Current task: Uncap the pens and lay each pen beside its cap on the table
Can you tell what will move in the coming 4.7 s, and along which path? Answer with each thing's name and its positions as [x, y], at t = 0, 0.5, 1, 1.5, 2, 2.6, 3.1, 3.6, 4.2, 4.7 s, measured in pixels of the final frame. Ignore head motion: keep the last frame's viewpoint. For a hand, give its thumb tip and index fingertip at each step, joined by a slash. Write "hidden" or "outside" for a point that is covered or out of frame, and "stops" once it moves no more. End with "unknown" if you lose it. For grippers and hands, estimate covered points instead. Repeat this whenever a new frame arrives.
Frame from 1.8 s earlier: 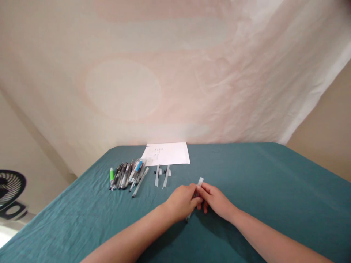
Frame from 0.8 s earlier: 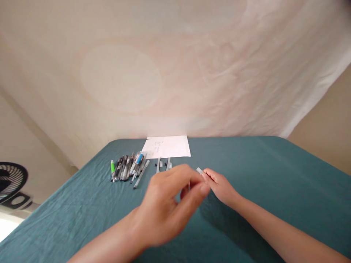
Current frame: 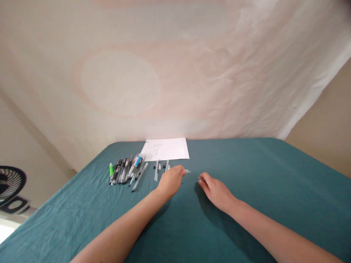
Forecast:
translucent pen barrel: hidden [196, 175] [186, 172] stops
clear pen cap: [186, 172] [188, 190] stops
left hand: [185, 172]/[185, 176] [194, 180]/[195, 176] [175, 160]/[178, 160] [185, 167]/[188, 165] [186, 170]/[188, 169] stops
right hand: [200, 181]/[198, 181] [198, 179]/[195, 184] [198, 182]/[197, 190] [198, 182]/[198, 190] [197, 185]/[196, 191] [198, 182]/[196, 190] [199, 180]/[197, 187] stops

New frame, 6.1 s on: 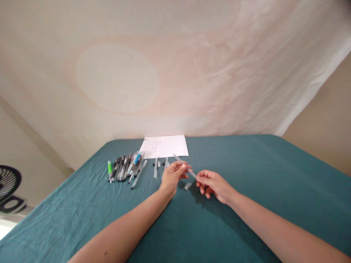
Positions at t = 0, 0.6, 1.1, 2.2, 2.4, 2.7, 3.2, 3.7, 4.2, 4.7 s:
translucent pen barrel: [185, 167] [179, 163] [169, 162] [185, 169] [185, 169] [185, 169] [185, 169] [188, 174] [183, 174] [188, 170]
clear pen cap: [188, 186] [188, 186] [188, 186] [188, 186] [188, 186] [188, 187] [174, 167] stops
thin pen ink refill: hidden [188, 172] [189, 170] [182, 176] [179, 169] [179, 169] [179, 169] [184, 178] [179, 176] [178, 172]
left hand: [186, 166]/[186, 164] [177, 160]/[178, 160] [171, 153]/[170, 153] [175, 170]/[183, 170] [185, 185]/[190, 185] [186, 189]/[190, 188] [174, 169]/[175, 165] [189, 171]/[189, 172] [183, 170]/[181, 169] [168, 207]/[173, 201]
right hand: [198, 178]/[198, 180] [195, 179]/[195, 180] [194, 183]/[194, 190] stops

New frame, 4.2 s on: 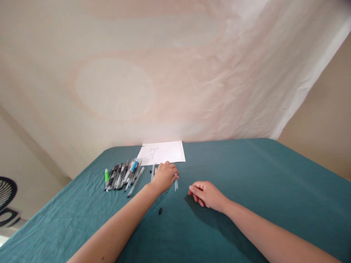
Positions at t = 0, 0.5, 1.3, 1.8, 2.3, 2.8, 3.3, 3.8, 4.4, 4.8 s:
translucent pen barrel: [177, 181] [172, 174] stops
translucent pen barrel: [136, 182] [136, 182] [136, 182] [136, 182] [136, 182] [136, 182] [149, 185] [190, 195] [188, 193] [191, 190]
clear pen cap: [142, 170] [142, 170] [142, 170] [142, 170] [142, 170] [142, 170] [156, 171] [196, 179] [193, 181] [191, 183]
left hand: [179, 177]/[178, 176] [163, 215]/[168, 209] [177, 171]/[182, 173] [179, 170]/[181, 173] [178, 172]/[182, 172] [140, 168]/[138, 170] [157, 175]/[153, 181] [195, 190]/[194, 196] [191, 190]/[190, 198] [188, 189]/[187, 198]
right hand: [191, 188]/[190, 196] [191, 187]/[190, 196] [190, 187]/[190, 196] [191, 187]/[190, 196] [190, 188]/[190, 196] [190, 188]/[190, 196] [190, 188]/[190, 196] [197, 184]/[192, 182] [193, 196]/[194, 202] [190, 194]/[195, 203]

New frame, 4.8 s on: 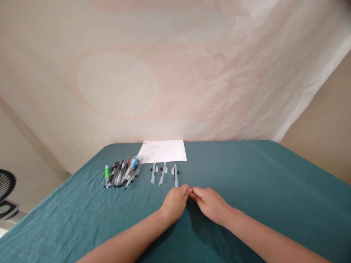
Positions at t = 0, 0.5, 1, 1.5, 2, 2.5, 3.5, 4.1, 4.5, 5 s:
translucent pen barrel: [193, 190] [195, 187] [206, 189] [207, 185] [193, 174] [198, 205] [181, 178] stops
clear pen cap: [193, 183] [190, 184] [192, 184] [192, 178] [185, 170] stops
left hand: [190, 189]/[189, 198] [183, 183]/[182, 182] [177, 189]/[174, 183] [187, 195]/[184, 194] [187, 195]/[187, 192] [191, 187]/[195, 189] [180, 176]/[183, 174] [184, 181]/[186, 179] stops
right hand: [192, 194]/[196, 203] [195, 187]/[195, 192] [197, 186]/[196, 190] [196, 181]/[198, 183] [192, 177]/[192, 178] [192, 189]/[190, 199] [195, 191]/[191, 199] [195, 195]/[191, 202] [194, 195]/[192, 203] [192, 197]/[192, 201]

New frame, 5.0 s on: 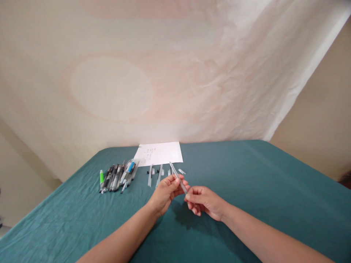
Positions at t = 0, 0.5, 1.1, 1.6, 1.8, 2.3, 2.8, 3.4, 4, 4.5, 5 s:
translucent pen barrel: [179, 179] [179, 180] [177, 178] [178, 179] [177, 179] [177, 178] [178, 179] [178, 178] [178, 178] [161, 168] [171, 176]
thin pen ink refill: hidden hidden hidden hidden hidden hidden hidden hidden hidden [181, 184] [196, 174]
left hand: [180, 180]/[183, 178] [181, 181]/[182, 181] [180, 180]/[181, 179] [179, 180]/[180, 179] [179, 179]/[180, 179] [179, 180]/[181, 178] [180, 181]/[182, 180] [179, 180]/[181, 179] [180, 180]/[182, 178] [164, 168]/[166, 168] [174, 175]/[175, 175]
right hand: [188, 197]/[189, 201] [188, 195]/[187, 202] [189, 190]/[187, 198] [189, 190]/[187, 199] [189, 189]/[187, 195] [189, 191]/[189, 197] [188, 196]/[191, 195] [188, 191]/[189, 196] [187, 192]/[188, 194] [191, 195]/[193, 197] [201, 182]/[204, 188]

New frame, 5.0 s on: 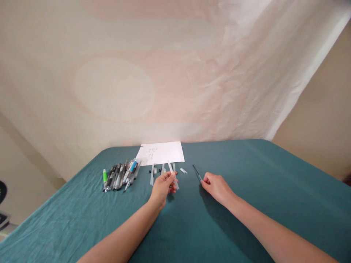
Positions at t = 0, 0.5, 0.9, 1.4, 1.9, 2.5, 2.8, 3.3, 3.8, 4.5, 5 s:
translucent pen barrel: [173, 175] [179, 181] [182, 178] [191, 174] [186, 177] [187, 175] [186, 175] [187, 175] [188, 176] [185, 171] [185, 171]
thin pen ink refill: [197, 173] [185, 179] [186, 180] [185, 176] [184, 180] [186, 181] [186, 181] [186, 181] [186, 181] hidden hidden
left hand: [176, 174]/[177, 174] [183, 182]/[182, 178] [188, 184]/[185, 178] [191, 194]/[193, 193] [188, 193]/[190, 193] [181, 175]/[182, 166] [180, 172]/[184, 164] [181, 171]/[182, 164] [186, 177]/[190, 175] [188, 187]/[191, 185] [189, 187]/[193, 185]
right hand: [203, 181]/[206, 186] [190, 189]/[193, 191] [186, 193]/[189, 197] [195, 183]/[199, 189] [192, 187]/[197, 191] [190, 182]/[194, 185] [190, 183]/[193, 184] [190, 184]/[193, 184] [191, 178]/[195, 182] [199, 176]/[194, 175] [197, 177]/[195, 176]

